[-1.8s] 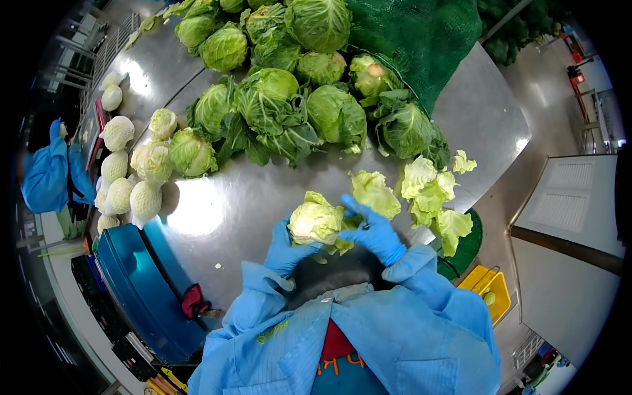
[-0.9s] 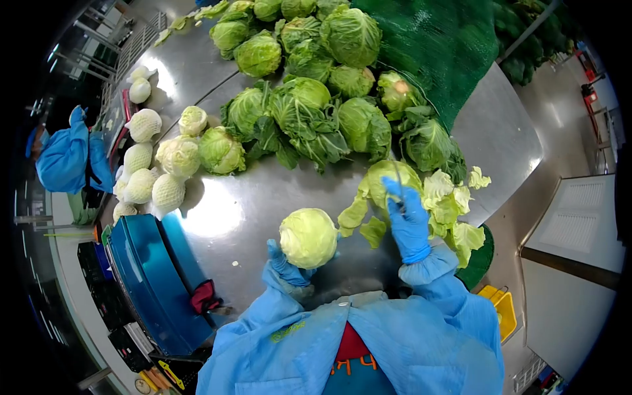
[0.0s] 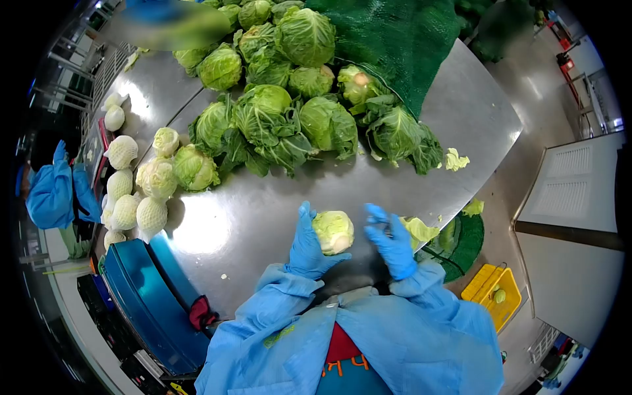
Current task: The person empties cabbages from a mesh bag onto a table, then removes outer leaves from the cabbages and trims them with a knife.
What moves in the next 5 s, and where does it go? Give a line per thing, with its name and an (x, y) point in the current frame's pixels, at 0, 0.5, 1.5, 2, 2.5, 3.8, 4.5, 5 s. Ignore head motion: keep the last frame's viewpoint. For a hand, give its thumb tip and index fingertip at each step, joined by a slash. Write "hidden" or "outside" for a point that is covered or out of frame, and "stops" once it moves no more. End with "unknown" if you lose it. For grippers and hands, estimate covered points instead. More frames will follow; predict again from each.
pale green cabbage: (333, 232) (336, 233) (335, 235) (331, 241) (335, 254) (332, 248) (324, 244) (327, 232)
curved knife with wooden handle: (386, 225) (376, 214) (357, 275) (357, 246) (370, 216) (372, 211) (364, 211) (340, 237)
left hand: (348, 252)/(308, 208) (350, 252)/(321, 219) (349, 253)/(317, 219) (312, 225)/(335, 225) (331, 261)/(332, 253) (313, 226)/(339, 227) (335, 270)/(312, 224) (340, 248)/(313, 218)
right hand: (368, 228)/(373, 209) (353, 238)/(351, 223) (358, 288)/(344, 275) (343, 254)/(339, 231) (351, 229)/(351, 215) (360, 213)/(358, 214) (356, 217)/(350, 221) (346, 246)/(358, 246)

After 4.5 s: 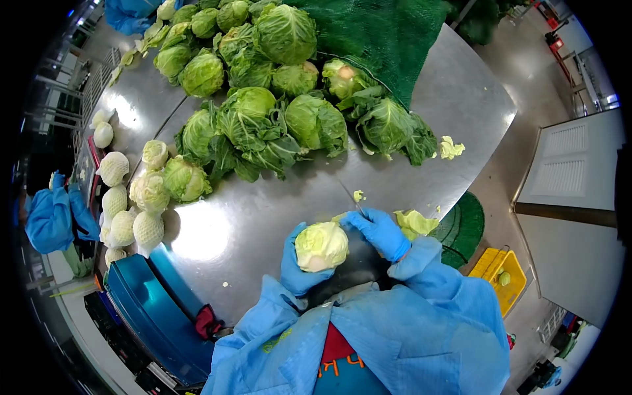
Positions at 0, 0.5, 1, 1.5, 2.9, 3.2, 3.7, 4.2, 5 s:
pale green cabbage: (321, 247) (323, 233) (322, 225) (321, 224) (322, 245) (301, 230) (313, 224) (323, 223) (331, 221)
curved knife with wooden handle: (359, 209) (337, 237) (332, 224) (332, 220) (401, 198) (464, 193) (365, 225) (369, 214) (341, 229)
large pale cabbage leaf: hidden hidden hidden hidden (368, 232) (427, 234) (466, 181) stops
left hand: (334, 272)/(307, 227) (338, 249)/(307, 220) (339, 241)/(311, 215) (339, 238)/(313, 217) (298, 239)/(330, 221) (271, 227)/(319, 216) (289, 233)/(304, 206) (313, 236)/(315, 208) (346, 238)/(308, 204)
right hand: (351, 216)/(346, 220) (344, 247)/(356, 244) (338, 233)/(354, 235) (336, 229)/(348, 232) (376, 207)/(377, 209) (450, 216)/(444, 210) (353, 206)/(341, 206) (344, 228)/(345, 202) (344, 239)/(360, 240)

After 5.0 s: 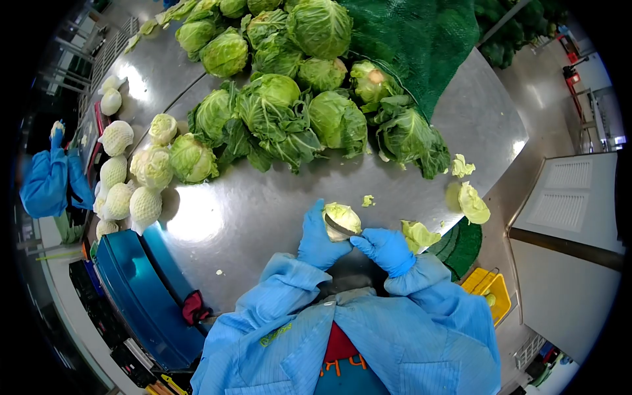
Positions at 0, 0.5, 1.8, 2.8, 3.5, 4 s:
pale green cabbage: (340, 222) (340, 217) (342, 227) (331, 238) (322, 238) (326, 233)
curved knife with wooden handle: (349, 232) (339, 217) (354, 212) (356, 218) (398, 221) (360, 244)
left hand: (353, 241)/(319, 203) (356, 234)/(324, 201) (356, 233)/(340, 208) (348, 251)/(316, 209) (334, 260)/(307, 211) (336, 254)/(310, 204)
right hand: (352, 242)/(366, 245) (349, 228)/(359, 229) (345, 229)/(353, 216) (341, 225)/(337, 221) (386, 224)/(389, 206) (344, 249)/(340, 235)

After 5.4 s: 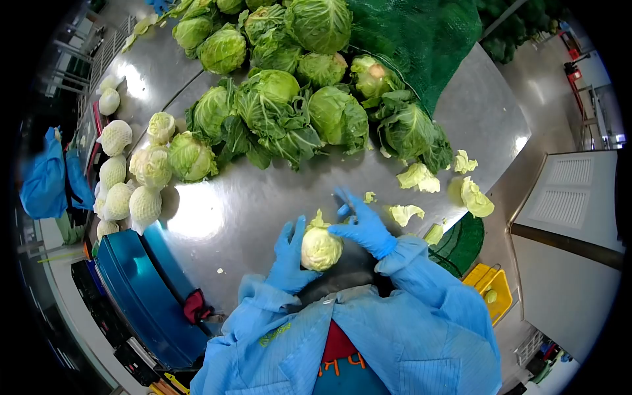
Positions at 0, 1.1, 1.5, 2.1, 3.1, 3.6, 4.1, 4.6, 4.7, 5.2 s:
pale green cabbage: (321, 248) (316, 226) (334, 229) (341, 226) (342, 227) (340, 235) stops
curved knife with wooden handle: (351, 211) (374, 215) (414, 245) (351, 228) (358, 213) (354, 219) (417, 190) (353, 215) (349, 216) (356, 207)
left hand: (319, 265)/(299, 218) (332, 252)/(293, 208) (342, 249)/(315, 214) (349, 243)/(322, 204) (353, 246)/(324, 210) (351, 238)/(337, 213) (348, 244)/(312, 208) (349, 249)/(318, 210) (348, 247)/(316, 211) (350, 248)/(328, 219)
right hand: (332, 230)/(337, 197) (371, 204)/(373, 187) (416, 236)/(413, 225) (357, 236)/(363, 244) (348, 220)/(352, 199) (339, 229)/(343, 220) (399, 191)/(404, 180) (341, 225)/(333, 221) (339, 225)/(335, 219) (348, 218)/(344, 216)

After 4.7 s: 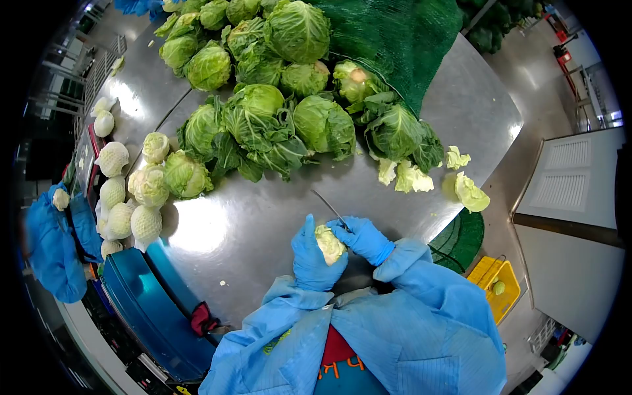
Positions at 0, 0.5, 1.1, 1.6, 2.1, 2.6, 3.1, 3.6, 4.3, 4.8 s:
pale green cabbage: (329, 244) (331, 245) (324, 244) (326, 235) (310, 245) (309, 245) (313, 243) (311, 239) (309, 234) (318, 241)
curved knife with wooden handle: (343, 221) (348, 212) (340, 242) (355, 243) (381, 223) (336, 244) (388, 215) (344, 252) (336, 244) (351, 217)
left hand: (343, 253)/(308, 220) (345, 253)/(320, 226) (338, 255)/(311, 227) (341, 251)/(310, 218) (321, 263)/(300, 232) (326, 268)/(293, 225) (328, 266)/(296, 223) (325, 263)/(304, 220) (323, 256)/(317, 225) (328, 264)/(304, 218)
right hand: (333, 232)/(329, 226) (341, 224)/(337, 222) (330, 255)/(324, 234) (341, 250)/(340, 245) (369, 222)/(370, 203) (324, 259)/(317, 238) (366, 216)/(367, 209) (332, 253)/(322, 240) (331, 247)/(312, 241) (328, 237)/(326, 216)

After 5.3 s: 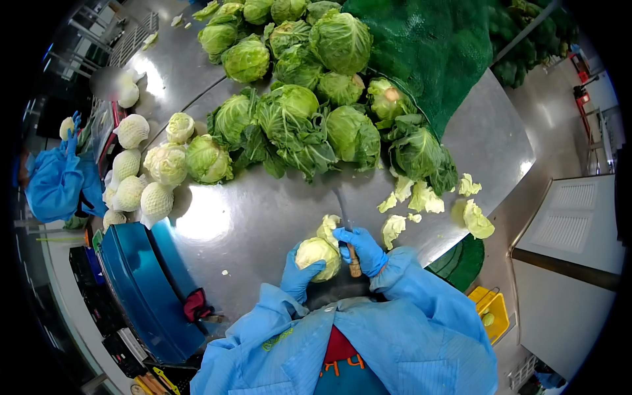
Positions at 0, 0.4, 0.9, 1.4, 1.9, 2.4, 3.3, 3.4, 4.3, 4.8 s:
pale green cabbage: (318, 259) (304, 244) (185, 217) (170, 200) (168, 212) (169, 227) stops
curved knife with wooden handle: (350, 243) (411, 227) (422, 212) (398, 202) (475, 196) (453, 181) (437, 237) (437, 240) (414, 262) (400, 274)
dark green leafy cabbage: (419, 154) (419, 154) (419, 154) (419, 154) (419, 154) (419, 154) (429, 183) (414, 195) (309, 262) (332, 251)
bunch of pale leaf scraps: (417, 197) (417, 197) (417, 197) (417, 197) (417, 197) (430, 221) (461, 263) (461, 263) hidden hidden
left hand: (323, 262)/(308, 241) (270, 246)/(311, 232) (169, 223)/(177, 217) (168, 197)/(156, 198) (184, 197)/(157, 205) (431, 252)/(439, 220) (424, 194)/(441, 157) (409, 205)/(424, 166) (343, 283)/(342, 256) (336, 280)/(310, 236)
right hand: (337, 229)/(337, 241) (410, 223)/(404, 236) (406, 216)/(407, 203) (383, 213)/(383, 198) (462, 201)/(472, 185) (448, 197)/(449, 183) (435, 236)/(431, 223) (433, 237)/(434, 223) (333, 262)/(347, 245) (406, 246)/(405, 245)

